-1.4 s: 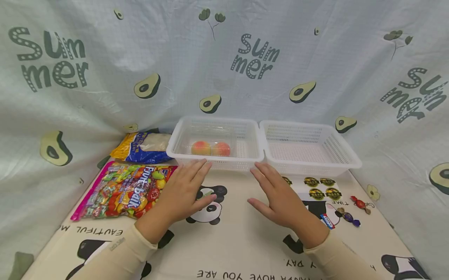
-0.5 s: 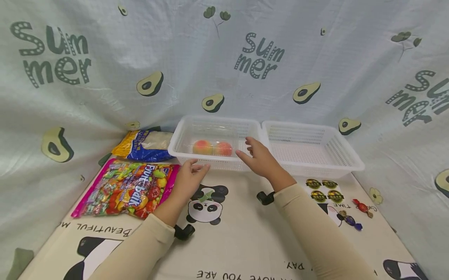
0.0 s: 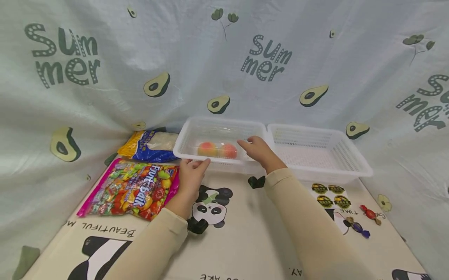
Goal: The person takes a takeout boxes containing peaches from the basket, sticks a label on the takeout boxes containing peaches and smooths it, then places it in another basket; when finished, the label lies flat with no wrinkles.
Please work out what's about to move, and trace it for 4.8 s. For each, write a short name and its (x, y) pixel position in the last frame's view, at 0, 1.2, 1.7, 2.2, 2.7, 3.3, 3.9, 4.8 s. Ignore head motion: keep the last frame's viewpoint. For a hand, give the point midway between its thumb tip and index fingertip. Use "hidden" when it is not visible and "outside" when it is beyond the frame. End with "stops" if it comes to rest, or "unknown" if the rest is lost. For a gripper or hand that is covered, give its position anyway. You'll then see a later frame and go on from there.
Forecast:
clear plastic box of two peaches: (217, 145) (219, 144) (218, 142) (223, 137) (232, 153) (239, 189) (244, 194) (244, 194)
left hand: (198, 157) (190, 156) (190, 156) (189, 156) (190, 157) (192, 156) (192, 156) (202, 166)
right hand: (240, 140) (236, 145) (238, 140) (250, 134) (263, 153) (273, 191) (273, 197) (287, 199)

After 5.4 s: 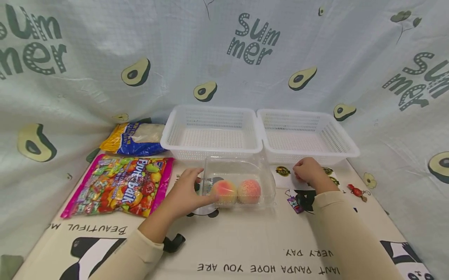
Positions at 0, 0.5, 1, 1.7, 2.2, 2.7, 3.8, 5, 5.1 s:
black and gold oval label: (283, 171) (283, 171) (283, 171) (284, 173) (284, 169) (273, 169) (241, 170) (239, 174) (239, 174)
left hand: (210, 181) (212, 188) (211, 189) (211, 185) (210, 177) (218, 179) (233, 170) (232, 176) (232, 176)
right hand: (291, 171) (286, 170) (289, 171) (286, 172) (287, 168) (278, 170) (244, 169) (243, 179) (243, 178)

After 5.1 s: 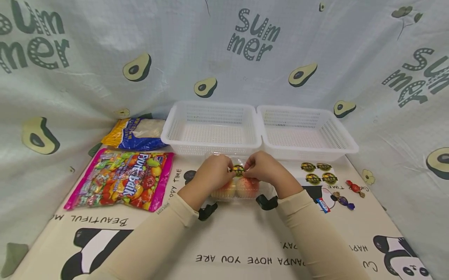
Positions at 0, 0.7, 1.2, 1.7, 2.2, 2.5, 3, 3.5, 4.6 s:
clear plastic box of two peaches: (235, 178) (235, 178) (235, 178) (235, 178) (235, 178) (235, 178) (236, 178) (237, 180) (258, 152)
black and gold oval label: (238, 170) (239, 169) (239, 169) (239, 169) (239, 169) (239, 169) (238, 169) (239, 171) (263, 139)
left hand: (231, 172) (226, 174) (221, 171) (206, 163) (204, 167) (205, 173) (203, 177) (202, 180) (220, 141)
right hand: (242, 174) (247, 167) (263, 165) (290, 160) (310, 151) (311, 148) stops

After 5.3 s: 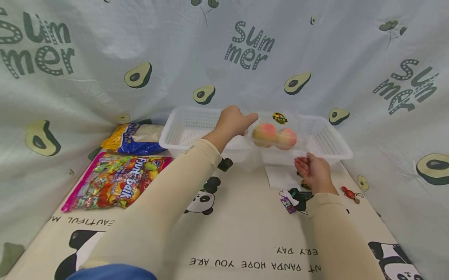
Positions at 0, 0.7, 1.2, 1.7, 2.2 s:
clear plastic box of two peaches: (276, 131) (284, 133) (288, 136) (290, 138) (293, 139)
black and gold oval label: (280, 118) (288, 122) (292, 126) (294, 130) (293, 130)
left hand: (246, 119) (265, 122) (269, 125) (273, 131) (275, 138)

